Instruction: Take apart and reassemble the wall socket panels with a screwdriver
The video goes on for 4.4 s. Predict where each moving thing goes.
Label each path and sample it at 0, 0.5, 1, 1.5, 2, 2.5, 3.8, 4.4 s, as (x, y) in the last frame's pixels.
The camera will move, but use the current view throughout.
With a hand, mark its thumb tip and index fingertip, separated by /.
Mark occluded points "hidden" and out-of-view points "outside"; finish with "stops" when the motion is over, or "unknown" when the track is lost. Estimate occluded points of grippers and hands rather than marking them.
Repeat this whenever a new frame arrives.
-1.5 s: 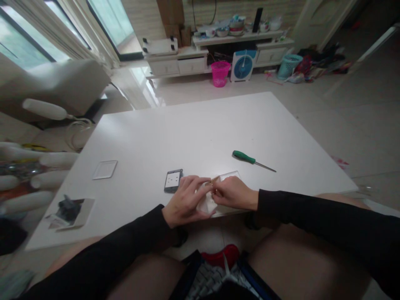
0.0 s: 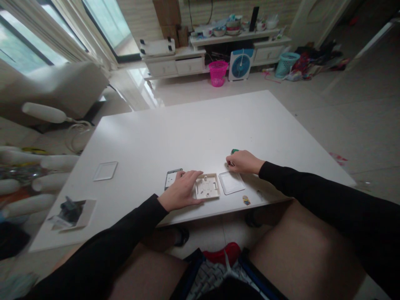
left hand: (203, 200)/(204, 175) (202, 201)/(205, 178) (202, 200)/(205, 179) (188, 196)/(192, 166) (176, 191)/(185, 168) stops
right hand: (231, 165)/(231, 166) (230, 163)/(230, 165) (223, 168)/(225, 168) (227, 163)/(227, 162) (223, 188)/(220, 187) (222, 185)/(219, 187) (219, 191)/(212, 191) (217, 192)/(212, 190)

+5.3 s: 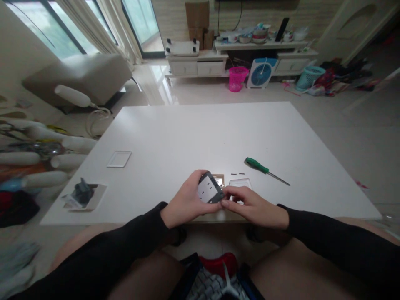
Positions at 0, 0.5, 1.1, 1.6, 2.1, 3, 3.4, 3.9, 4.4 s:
white square socket back box: (218, 181) (218, 181) (218, 181) (218, 181) (218, 181) (203, 195) stops
gray-framed white socket panel: (209, 189) (216, 186) (217, 184) (216, 186) stops
left hand: (222, 204)/(212, 176) (214, 191)/(210, 175) (209, 188)/(209, 179) (209, 190)/(209, 182) (210, 188)/(206, 175) (210, 199)/(209, 178) stops
right hand: (220, 204)/(220, 206) (225, 180)/(230, 192) (226, 180)/(227, 180) (226, 181)/(226, 183) (226, 198)/(219, 170) (220, 199)/(217, 178) stops

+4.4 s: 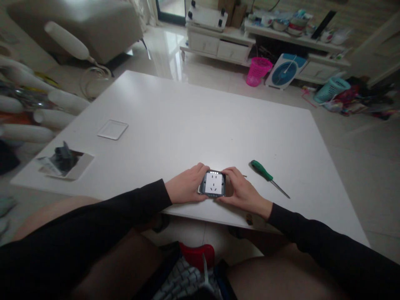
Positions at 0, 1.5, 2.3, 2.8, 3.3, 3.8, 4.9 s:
white square socket back box: (200, 190) hidden hidden hidden (211, 195) stops
green-handled screwdriver: (269, 177) (269, 177) (269, 177) (269, 177) (264, 171) (269, 162) (270, 156)
right hand: (219, 198)/(219, 176) (217, 199)/(218, 175) (216, 199)/(218, 175) (215, 200)/(217, 176) (259, 171)/(261, 164) (264, 157)/(268, 157) (268, 151)/(276, 148)

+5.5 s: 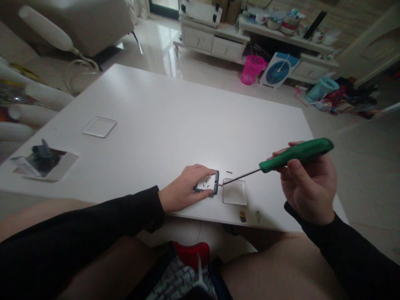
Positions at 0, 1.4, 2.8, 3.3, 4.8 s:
green-handled screwdriver: (275, 163) (265, 177) (271, 177) (270, 174) (258, 170)
small metal screw: (221, 185) (207, 191) (219, 192) (232, 188) (225, 185)
left hand: (212, 191)/(218, 175) (219, 194)/(218, 196) (217, 200)/(219, 188) (213, 198)/(218, 173) (210, 196)/(222, 176)
right hand: (287, 159)/(290, 146) (269, 180)/(279, 167) (269, 181)/(284, 166) (265, 176)/(282, 160) (251, 172)/(265, 159)

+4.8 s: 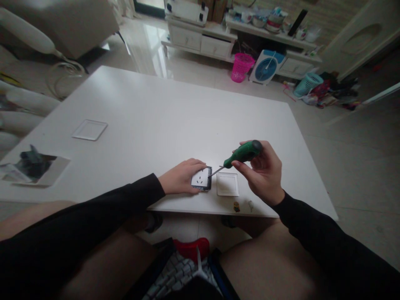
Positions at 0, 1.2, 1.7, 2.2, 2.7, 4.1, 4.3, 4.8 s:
green-handled screwdriver: (233, 160) (230, 159) (229, 163) (228, 162) (223, 165) stops
right hand: (230, 163)/(241, 150) (227, 163)/(237, 151) (225, 166)/(234, 152) (225, 166)/(234, 152) (220, 171)/(225, 155) (215, 171)/(222, 154) (213, 174)/(219, 156) (205, 172)/(220, 156)

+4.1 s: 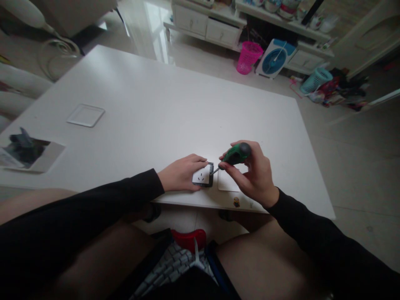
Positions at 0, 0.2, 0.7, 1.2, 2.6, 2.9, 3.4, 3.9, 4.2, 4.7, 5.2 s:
green-handled screwdriver: (229, 159) (227, 160) (227, 157) (229, 158) (217, 156) (217, 159) (220, 156) (224, 156) (224, 155) (230, 155) (230, 156)
left hand: (200, 186)/(211, 169) (200, 185)/(212, 169) (201, 185)/(212, 170) (201, 186)/(210, 170) (218, 170)/(218, 154) (217, 172)/(220, 156) (222, 169)/(231, 143) (221, 164)/(244, 151) (235, 165)/(242, 157) (238, 163)/(244, 158) (234, 160)/(248, 160)
right hand: (220, 166)/(228, 149) (218, 169)/(226, 151) (209, 167)/(226, 150) (219, 169)/(221, 148) (215, 193)/(217, 165) (206, 192)/(208, 168) stops

